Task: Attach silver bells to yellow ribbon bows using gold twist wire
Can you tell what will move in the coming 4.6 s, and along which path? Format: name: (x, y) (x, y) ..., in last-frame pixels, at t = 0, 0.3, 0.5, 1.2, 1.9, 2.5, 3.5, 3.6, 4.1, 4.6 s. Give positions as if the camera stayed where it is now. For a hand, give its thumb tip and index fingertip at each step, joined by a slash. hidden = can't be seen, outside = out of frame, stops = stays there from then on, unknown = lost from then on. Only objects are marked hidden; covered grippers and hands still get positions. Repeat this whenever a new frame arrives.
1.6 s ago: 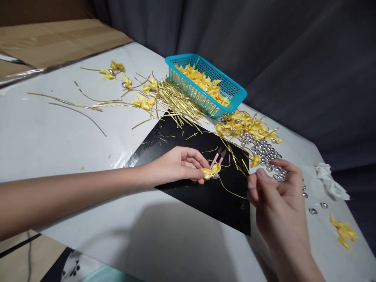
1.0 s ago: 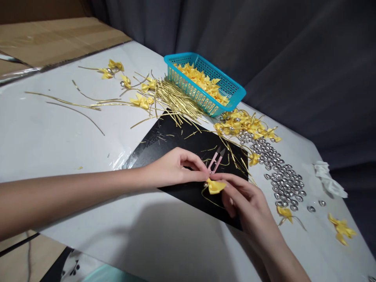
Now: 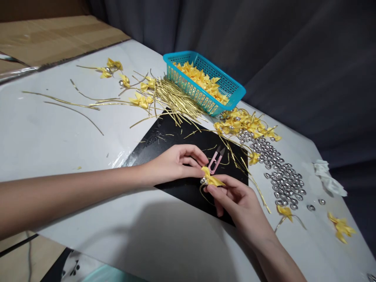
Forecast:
yellow ribbon bow with silver bell: (210, 179) (210, 176) (209, 176) (208, 171) (210, 185) (207, 182) (210, 185) (209, 185) (209, 186) (206, 183)
gold twist wire: (203, 195) (203, 194) (200, 187) (227, 187) hidden hidden (210, 204) (210, 204) (211, 205) hidden
left hand: (209, 176)/(206, 166) (210, 180)/(210, 172) (209, 178)/(209, 172) (205, 162)/(199, 166) (209, 178)/(202, 180) (208, 179)/(202, 180) (212, 183)/(212, 172) (212, 183)/(212, 175) (210, 182)/(206, 177) (209, 180)/(202, 176)
right hand: (207, 185)/(204, 184) (209, 183)/(205, 184) (207, 184)/(203, 185) (239, 175)/(232, 173) (213, 190)/(206, 183) (210, 189)/(205, 183) (211, 180)/(211, 188) (211, 180)/(211, 188) (213, 181)/(209, 182) (211, 186)/(212, 185)

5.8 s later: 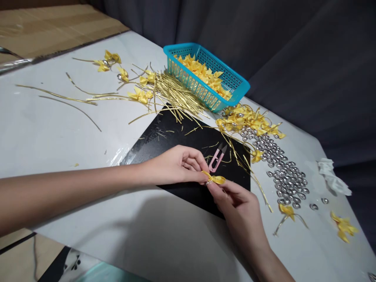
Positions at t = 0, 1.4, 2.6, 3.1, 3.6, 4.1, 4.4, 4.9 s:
yellow ribbon bow with silver bell: (214, 179) (210, 173) (212, 186) (212, 178) (212, 177) (215, 183) (209, 178) (207, 176)
gold twist wire: hidden (233, 185) hidden hidden hidden hidden hidden (218, 179)
left hand: (211, 181)/(206, 176) (209, 171)/(205, 178) (209, 191)/(211, 184) (208, 183)/(210, 178) (208, 182)/(207, 175) (215, 171)/(210, 173) (212, 186)/(207, 176) (214, 181)/(207, 175)
right hand: (208, 183)/(208, 196) (268, 178)/(254, 180) (215, 183)/(211, 191) (217, 180)/(211, 187) (213, 183)/(206, 187) (209, 186)/(210, 182) (211, 184)/(210, 182) (229, 187)/(224, 185)

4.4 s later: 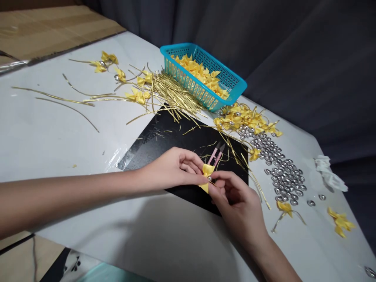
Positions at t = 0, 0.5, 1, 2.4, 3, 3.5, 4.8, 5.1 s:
yellow ribbon bow with silver bell: (207, 177) (205, 175) (206, 198) (209, 198) (207, 203) (206, 185) (214, 208) (201, 157)
gold twist wire: hidden (216, 178) hidden hidden hidden (225, 195) (216, 187) (213, 173)
left hand: (210, 184)/(205, 175) (212, 179)/(205, 174) (203, 204)/(209, 204) (207, 206)/(209, 203) (205, 210)/(207, 208) (207, 188)/(211, 188) (216, 212)/(213, 213) (206, 158)/(202, 160)
right hand: (209, 183)/(208, 180) (227, 185)/(222, 183) (223, 198)/(216, 194) (216, 190)/(210, 186) (223, 197)/(225, 207) (233, 190)/(235, 208) (220, 180)/(217, 181) (221, 189)/(215, 188)

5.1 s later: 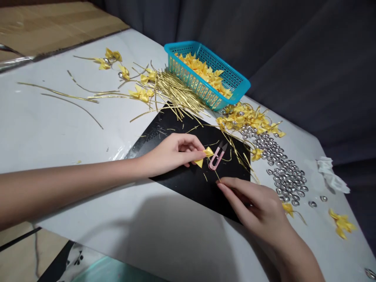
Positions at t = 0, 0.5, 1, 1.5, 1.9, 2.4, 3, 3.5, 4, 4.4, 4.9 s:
yellow ribbon bow with silver bell: (204, 156) (211, 159) (204, 177) (198, 167) (200, 171) stops
gold twist wire: (215, 172) (207, 176) (226, 170) (209, 177) (212, 175) stops
gold twist wire: hidden hidden hidden hidden hidden (207, 126) (216, 165) (223, 147) (216, 157) (218, 161) (213, 154)
left hand: (210, 156)/(206, 159) (213, 157)/(215, 157) (203, 177)/(207, 180) (199, 163)/(205, 163) (199, 142)/(201, 142) (208, 119)/(210, 131) (223, 156)/(218, 166) (219, 149)/(207, 167) (218, 143)/(217, 149) (215, 150)/(214, 156) (216, 155)/(209, 164)
right hand: (225, 187)/(218, 186) (227, 191)/(212, 188) (243, 166)/(238, 165) (191, 106)/(192, 105) (201, 97)/(196, 101) (199, 168)/(182, 158) (214, 171)/(223, 148) (258, 141)/(254, 142) (233, 148)/(231, 148) (234, 156)/(230, 150) (223, 160)/(212, 153)

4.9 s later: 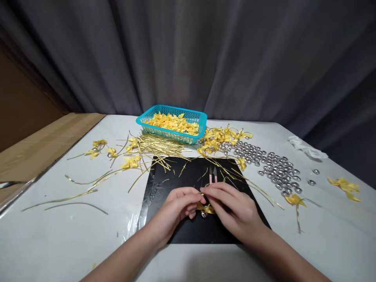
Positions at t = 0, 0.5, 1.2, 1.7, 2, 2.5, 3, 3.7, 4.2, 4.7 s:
yellow ribbon bow with silver bell: (206, 209) (206, 209) (206, 209) (206, 209) (206, 209) (205, 208) (203, 207) (211, 216) (203, 195) (203, 200)
gold twist wire: (203, 194) (202, 191) (200, 192) (203, 193) (209, 190) (218, 184) (221, 200) (218, 194) (208, 226) (200, 210)
left hand: (205, 196)/(205, 205) (202, 193)/(204, 202) (198, 189)/(199, 203) (204, 192)/(203, 204) (201, 197)/(201, 208) (203, 205)/(201, 198) (202, 205)/(201, 207) (201, 210)/(202, 214) (201, 195)/(202, 196) (204, 198)/(204, 199)
right hand: (213, 195)/(202, 194) (213, 195)/(203, 193) (212, 199)/(200, 198) (207, 191)/(202, 189) (202, 195)/(202, 200) (225, 183)/(227, 191) (225, 199)/(228, 206) (225, 195)/(230, 203) (218, 225)/(223, 234) (206, 208)/(206, 215)

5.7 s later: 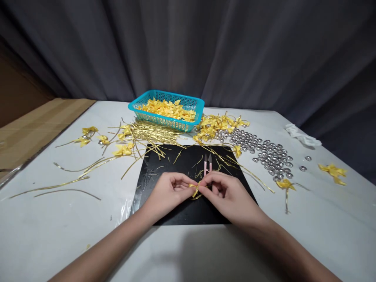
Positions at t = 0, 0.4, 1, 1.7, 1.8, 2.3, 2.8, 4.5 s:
yellow ribbon bow with silver bell: (195, 190) (195, 192) (195, 196) (189, 170) (185, 166) (186, 167) (191, 171) (191, 172)
gold twist wire: (197, 197) (197, 196) (196, 188) (195, 180) (196, 176) (197, 186) (200, 183) (212, 209)
left hand: (198, 190)/(199, 188) (199, 195)/(198, 191) (201, 195)/(200, 194) (188, 172)/(186, 170) (185, 168)/(183, 166) (186, 168)/(184, 166) (191, 174)/(190, 172) (190, 174)/(190, 172)
right hand: (199, 185)/(199, 192) (201, 189)/(200, 195) (202, 191)/(200, 197) (203, 180)/(200, 191) (209, 178)/(207, 191) (208, 200)/(213, 214) (209, 192)/(216, 203) unknown

